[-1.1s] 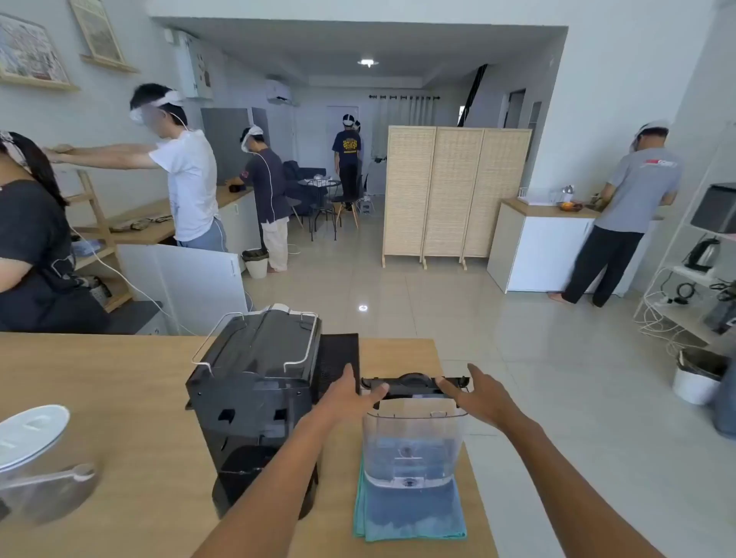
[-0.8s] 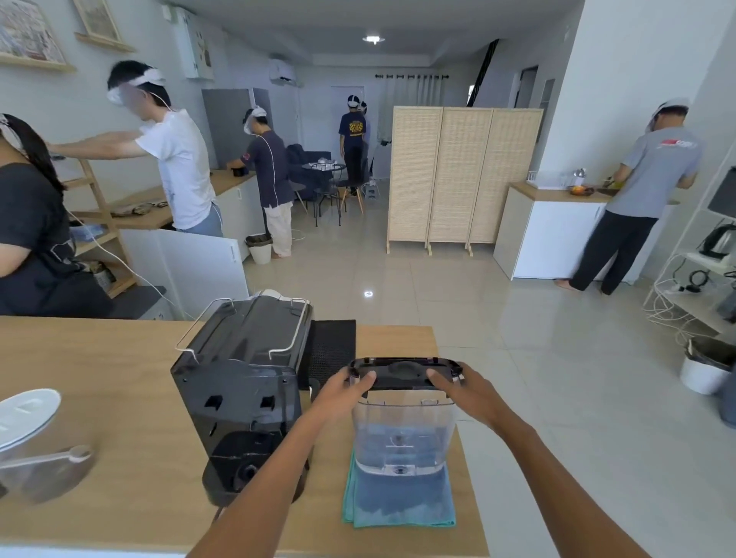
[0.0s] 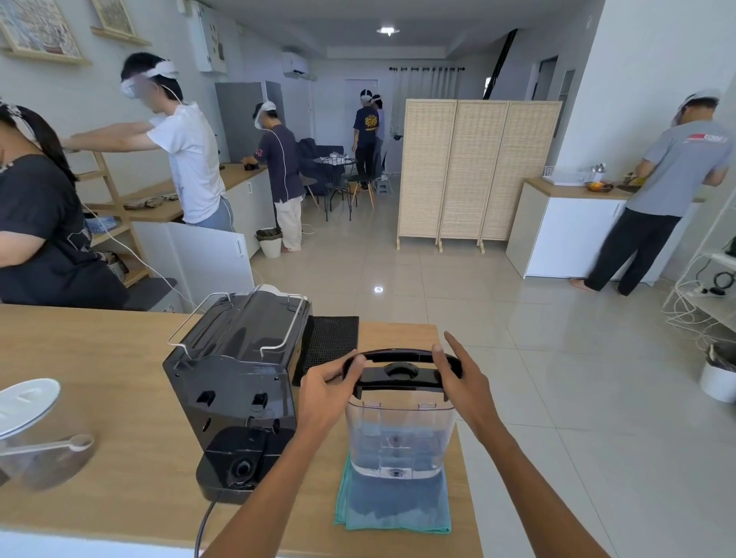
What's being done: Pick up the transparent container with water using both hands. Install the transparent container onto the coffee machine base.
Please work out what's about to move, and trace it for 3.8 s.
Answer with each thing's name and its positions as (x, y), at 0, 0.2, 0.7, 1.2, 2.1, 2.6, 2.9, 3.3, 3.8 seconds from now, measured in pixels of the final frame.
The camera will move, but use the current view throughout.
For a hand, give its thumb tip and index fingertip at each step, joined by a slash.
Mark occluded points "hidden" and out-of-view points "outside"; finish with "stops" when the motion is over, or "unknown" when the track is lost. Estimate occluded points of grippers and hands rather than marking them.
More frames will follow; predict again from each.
transparent water tank with black lid: (400, 421) (399, 421) (399, 422) (400, 423) (297, 440) (210, 420) (200, 413) (204, 418) (219, 423)
left hand: (363, 359)/(361, 354) (360, 347)/(368, 349) (367, 376)/(361, 346) (390, 418)/(359, 355) (268, 445)/(233, 371) (184, 425)/(149, 353) (176, 413)/(152, 346) (188, 416)/(160, 350) (187, 437)/(167, 382)
right hand: (438, 345)/(443, 330) (437, 345)/(444, 328) (432, 386)/(451, 347) (423, 423)/(451, 367) (326, 445)/(365, 365) (243, 424)/(289, 363) (223, 414)/(278, 361) (226, 414)/(279, 363) (235, 423)/(291, 374)

